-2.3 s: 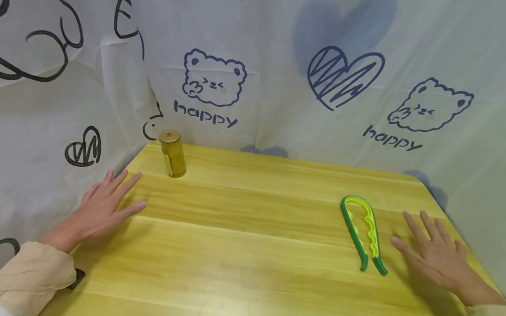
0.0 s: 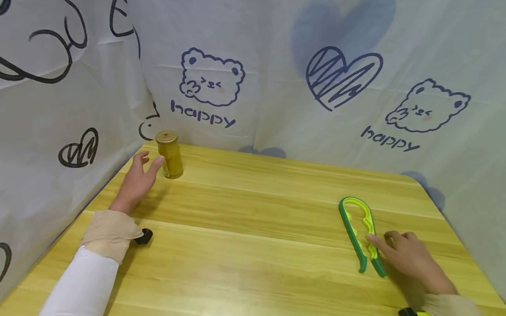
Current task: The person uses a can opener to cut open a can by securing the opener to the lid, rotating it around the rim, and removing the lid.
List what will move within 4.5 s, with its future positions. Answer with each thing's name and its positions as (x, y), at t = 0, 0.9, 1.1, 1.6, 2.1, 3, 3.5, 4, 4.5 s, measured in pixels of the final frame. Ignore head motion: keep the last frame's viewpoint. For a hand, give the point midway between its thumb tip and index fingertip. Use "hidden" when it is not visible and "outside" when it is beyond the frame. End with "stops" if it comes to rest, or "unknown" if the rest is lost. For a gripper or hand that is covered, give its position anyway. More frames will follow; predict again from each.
green and yellow jar opener: (361, 233) (361, 233) (363, 234) (365, 233) (366, 231) (367, 226) (370, 220) (364, 221) (365, 219)
left hand: (158, 154) (165, 142) (168, 141) (174, 139) (173, 141) (177, 146) stops
right hand: (371, 231) (360, 237) (359, 238) (359, 236) (364, 235) (361, 237) (363, 229) (358, 224) (361, 224)

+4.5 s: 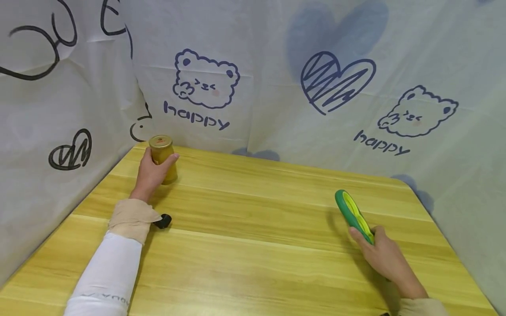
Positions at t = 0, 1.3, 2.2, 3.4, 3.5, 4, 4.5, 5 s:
glass jar of yellow contents: (164, 163) (177, 166) (191, 169) (211, 177) (215, 179) (231, 186) (246, 196) (257, 205)
gold metal jar lid: (161, 141) (174, 144) (189, 148) (211, 156) (215, 158) (233, 166) (248, 175) (260, 184)
green and yellow jar opener: (358, 222) (353, 220) (351, 219) (344, 202) (343, 201) (336, 201) (330, 198) (320, 193)
left hand: (171, 150) (183, 152) (198, 153) (220, 164) (223, 165) (240, 173) (254, 183) (266, 192)
right hand: (354, 226) (348, 220) (346, 219) (340, 203) (339, 202) (333, 203) (327, 201) (316, 197)

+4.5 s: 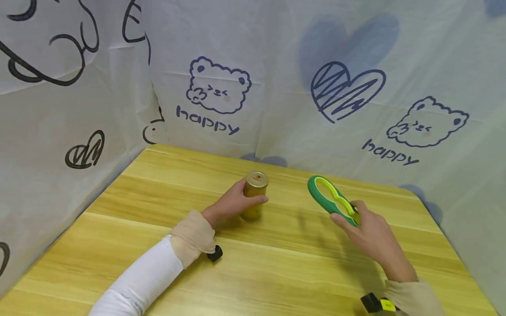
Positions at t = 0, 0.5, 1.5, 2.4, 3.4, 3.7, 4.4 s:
glass jar of yellow contents: (254, 199) (265, 209) (278, 227) (285, 232) stops
gold metal jar lid: (257, 179) (269, 188) (284, 207) (293, 211) stops
green and yellow jar opener: (338, 205) (328, 199) (301, 198) (290, 208) stops
left hand: (262, 187) (274, 196) (293, 217) (299, 224) stops
right hand: (335, 207) (324, 203) (301, 204) (290, 210) (290, 215) stops

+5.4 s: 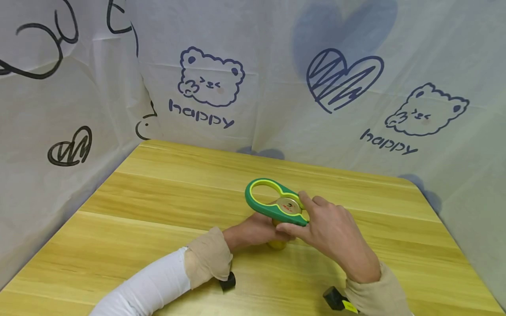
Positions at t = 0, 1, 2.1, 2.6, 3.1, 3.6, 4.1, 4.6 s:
glass jar of yellow contents: (281, 228) (277, 234) (273, 245) stops
gold metal jar lid: (289, 206) (286, 211) (282, 221) (281, 223) (281, 223) (282, 222) (283, 221) (285, 219)
green and yellow jar opener: (284, 205) (280, 210) (276, 221) (275, 223) (276, 223) (276, 222) (277, 221) (280, 218)
left hand: (294, 221) (290, 232) (285, 243) (283, 244) (284, 244) (284, 245) (285, 242) (285, 241)
right hand: (286, 208) (282, 214) (279, 225) (278, 225) (279, 226) (280, 225) stops

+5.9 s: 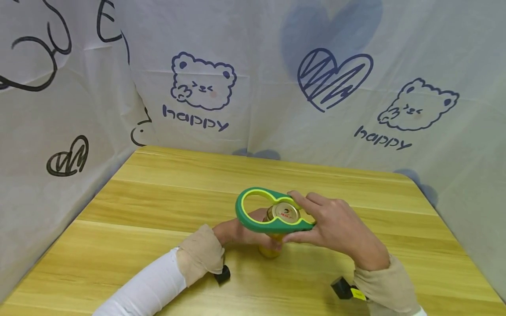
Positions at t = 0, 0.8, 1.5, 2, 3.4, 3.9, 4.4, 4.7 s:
gold metal jar lid: (285, 212) (287, 208) (288, 204) (297, 200) (322, 187) (325, 189) (329, 192) (328, 195)
green and yellow jar opener: (280, 212) (286, 201) (288, 196) (295, 196) (323, 191) (326, 195) (330, 199) (330, 202)
right hand: (282, 215) (286, 203) (291, 210) (303, 207) (316, 187) (319, 190) (323, 193) (322, 195)

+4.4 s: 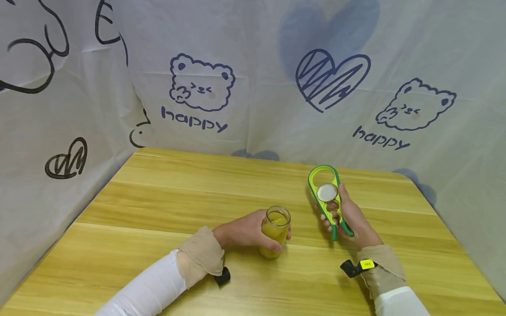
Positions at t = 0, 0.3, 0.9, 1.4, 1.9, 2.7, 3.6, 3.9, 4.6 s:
right hand: (322, 193) (321, 195) (321, 199) (327, 200) (330, 201) (328, 202) (322, 205) (322, 208) (321, 218)

